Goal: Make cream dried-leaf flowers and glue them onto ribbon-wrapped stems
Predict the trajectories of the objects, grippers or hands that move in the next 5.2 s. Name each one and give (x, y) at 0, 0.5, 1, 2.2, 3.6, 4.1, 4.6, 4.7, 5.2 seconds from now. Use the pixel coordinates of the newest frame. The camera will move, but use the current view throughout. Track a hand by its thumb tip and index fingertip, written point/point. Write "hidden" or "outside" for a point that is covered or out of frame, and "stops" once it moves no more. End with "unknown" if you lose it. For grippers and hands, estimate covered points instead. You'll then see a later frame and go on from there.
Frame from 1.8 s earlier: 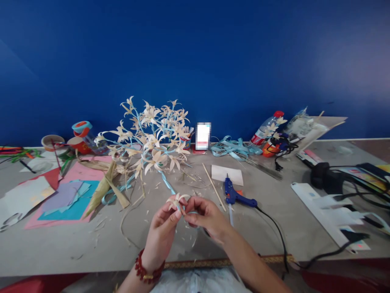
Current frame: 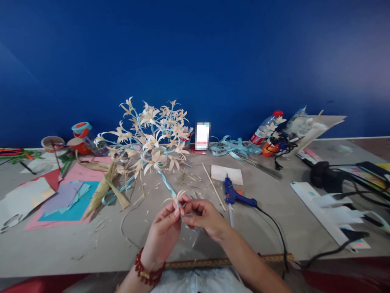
left hand: (181, 208)/(185, 213) (178, 210)/(176, 214) (177, 212)/(177, 216) (179, 211)/(177, 212) (181, 210)/(181, 213) (179, 209)/(178, 213) (182, 212)/(183, 217) (182, 212)/(184, 217) (180, 210)/(180, 213)

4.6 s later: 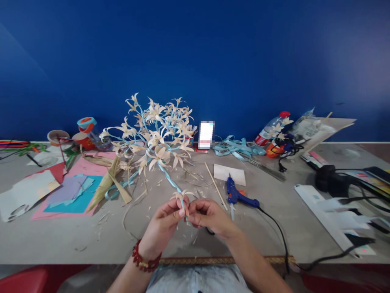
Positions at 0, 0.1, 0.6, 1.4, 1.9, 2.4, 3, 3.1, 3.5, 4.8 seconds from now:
cream dried-leaf flower on a stem: (182, 200) (182, 200) (179, 197) (180, 197) (179, 198) (179, 197) (177, 198) (177, 198) (177, 199) (157, 214)
long light blue ribbon: (169, 177) (169, 178) (168, 178) (169, 177) (169, 177) (169, 178) (170, 176) (169, 176) (170, 177) (173, 185)
left hand: (185, 209)/(186, 214) (185, 209)/(187, 214) (183, 207)/(182, 210) (184, 207)/(183, 209) (183, 208)/(182, 211) (184, 209)/(184, 207) (184, 207)/(182, 212) (184, 207)/(182, 211) (184, 208)/(183, 211) (169, 213)/(172, 214)
right hand: (187, 219)/(191, 220) (187, 218)/(190, 219) (187, 212)/(188, 218) (186, 216)/(191, 210) (185, 217)/(188, 216) (186, 213)/(192, 219) (190, 213)/(192, 215) (191, 212)/(192, 214) (189, 212)/(190, 215) (194, 260)/(189, 255)

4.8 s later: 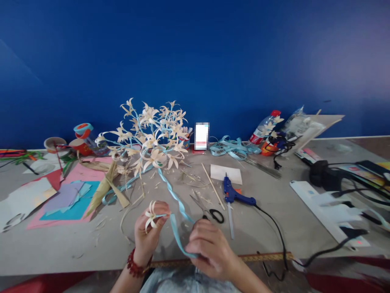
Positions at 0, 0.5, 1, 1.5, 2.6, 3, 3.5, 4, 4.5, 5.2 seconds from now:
cream dried-leaf flower on a stem: (153, 216) (151, 218) (149, 215) (150, 208) (157, 203) (165, 208) (167, 209) (166, 213) (163, 221) (168, 251)
black-handled scissors: (207, 212) (207, 212) (208, 213) (219, 220) (213, 237) (197, 212) (192, 211) (194, 201) (195, 202) (185, 217)
left hand: (165, 214)/(168, 215) (164, 218)/(166, 217) (162, 217)/(163, 216) (164, 210)/(165, 210) (170, 209)/(170, 211) (178, 213)/(177, 216) (179, 213)/(179, 216) (180, 218)/(179, 218) (179, 221)/(179, 221) (175, 233)/(177, 234)
right hand: (190, 259)/(186, 255) (217, 222)/(223, 232) (218, 220)/(219, 220) (220, 231)/(224, 228) (215, 259)/(217, 237) (185, 219)/(189, 210) (186, 218)/(190, 211) (185, 218)/(189, 209) (183, 224)/(190, 209) (189, 240)/(188, 224)

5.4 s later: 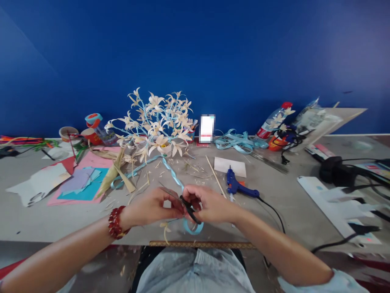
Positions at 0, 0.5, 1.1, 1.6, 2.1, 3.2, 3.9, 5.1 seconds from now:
cream dried-leaf flower on a stem: (168, 228) (168, 229) (185, 228) (189, 234) (189, 233) (189, 236) stops
long light blue ribbon: (174, 174) (175, 175) (180, 175) (180, 177) (181, 174) (181, 172) stops
black-handled scissors: (185, 203) (194, 193) (204, 243) (199, 239) (196, 237) (195, 236) (196, 235) (197, 231)
right hand: (190, 218)/(189, 205) (189, 205)/(193, 196) (207, 261)/(212, 258) (202, 253)/(204, 259) (189, 251)/(200, 253) (194, 253)/(199, 254) (195, 252)/(202, 252) (193, 243)/(203, 246)

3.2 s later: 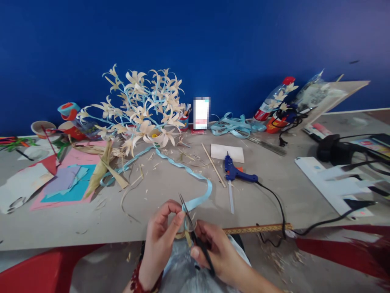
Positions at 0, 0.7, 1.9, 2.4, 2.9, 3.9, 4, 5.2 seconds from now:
cream dried-leaf flower on a stem: (187, 232) (188, 234) (186, 233) (187, 232) (182, 228) (178, 240) (177, 240) (176, 205)
long light blue ribbon: (175, 164) (175, 164) (174, 162) (175, 161) (173, 155) stops
black-handled scissors: (193, 232) (195, 230) (196, 226) (196, 222) (203, 205) (195, 201) stops
left hand: (182, 212)/(183, 217) (184, 214)/(183, 218) (184, 212)/(182, 214) (185, 210)/(183, 214) (182, 205)/(180, 210) (194, 223)/(189, 223) (195, 224)/(189, 225) (186, 208)/(190, 205)
right hand: (193, 252)/(198, 247) (194, 250)/(202, 245) (192, 240)/(202, 239) (196, 238)/(202, 234) (196, 214)/(208, 210) (196, 218)/(197, 219) (198, 220)/(198, 220) (196, 205)/(198, 211)

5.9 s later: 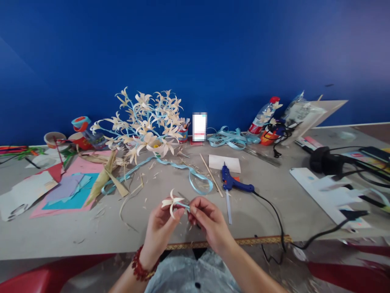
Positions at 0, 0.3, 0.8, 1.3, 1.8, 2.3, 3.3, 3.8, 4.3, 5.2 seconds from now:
cream dried-leaf flower on a stem: (175, 203) (175, 205) (175, 195) (170, 190) (170, 188) (171, 187) stops
blue hot glue gun: (231, 181) (231, 181) (231, 181) (231, 181) (230, 179) (234, 198) (200, 216) stops
left hand: (182, 208)/(183, 205) (186, 210)/(189, 210) (184, 199)/(186, 204) (179, 195)/(181, 198) (177, 195)/(179, 195) stops
right hand: (192, 206)/(193, 214) (191, 207)/(193, 216) (188, 200)/(190, 207) (230, 190)/(227, 183) (237, 187)/(232, 178) (224, 202)/(221, 201) (200, 220)/(202, 220) (199, 220)/(203, 221) (201, 221)/(205, 222) (203, 221)/(206, 222)

